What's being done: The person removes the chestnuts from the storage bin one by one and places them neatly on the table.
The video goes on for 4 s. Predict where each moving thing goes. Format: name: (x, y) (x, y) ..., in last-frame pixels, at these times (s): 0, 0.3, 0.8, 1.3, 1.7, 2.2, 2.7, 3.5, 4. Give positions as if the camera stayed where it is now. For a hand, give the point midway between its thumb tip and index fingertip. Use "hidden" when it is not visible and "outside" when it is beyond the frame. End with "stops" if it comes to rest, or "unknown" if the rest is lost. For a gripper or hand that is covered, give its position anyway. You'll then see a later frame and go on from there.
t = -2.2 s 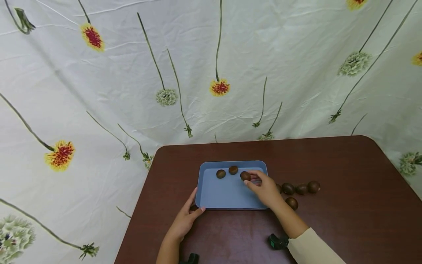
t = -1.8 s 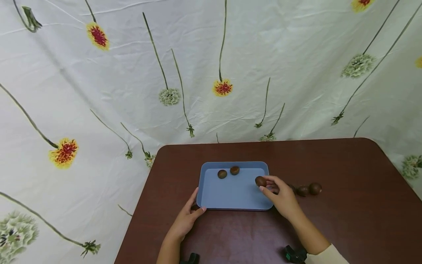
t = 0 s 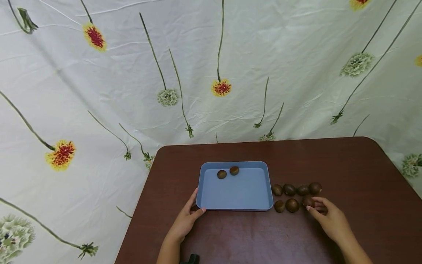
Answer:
right hand: (300, 201) (299, 202) (299, 204) (299, 203) (302, 201) (298, 195) (286, 194) (259, 192) (244, 189)

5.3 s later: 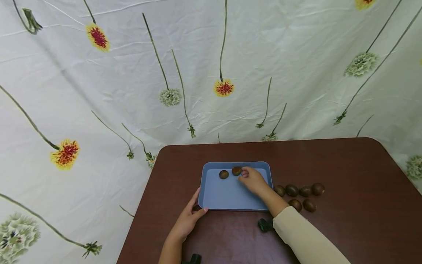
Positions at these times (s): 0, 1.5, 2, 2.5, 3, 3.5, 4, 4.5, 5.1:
brown chestnut: (237, 171) (236, 172) (236, 173) (241, 175) (261, 179) (289, 186) (312, 196) (328, 203) (326, 205)
right hand: (232, 173) (229, 173) (229, 174) (233, 177) (252, 179) (282, 187) (305, 197) (321, 203) (319, 205)

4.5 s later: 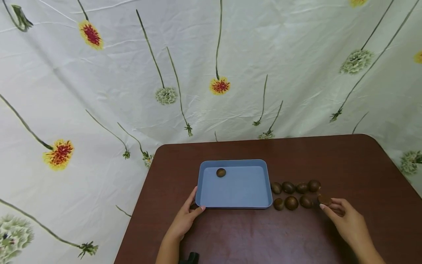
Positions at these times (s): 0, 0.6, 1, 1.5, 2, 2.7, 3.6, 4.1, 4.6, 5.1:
right hand: (317, 200) (316, 202) (312, 200) (313, 197) (314, 195) (315, 195) (292, 190) (269, 191) (250, 189) (234, 181)

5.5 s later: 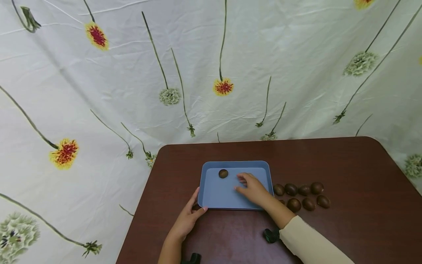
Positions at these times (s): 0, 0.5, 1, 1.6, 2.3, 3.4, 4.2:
brown chestnut: (224, 174) (224, 174) (223, 174) (224, 176) (227, 175) (260, 180) (313, 196)
right hand: (227, 181) (219, 175) (214, 173) (214, 176) (216, 174) (251, 180) (304, 195)

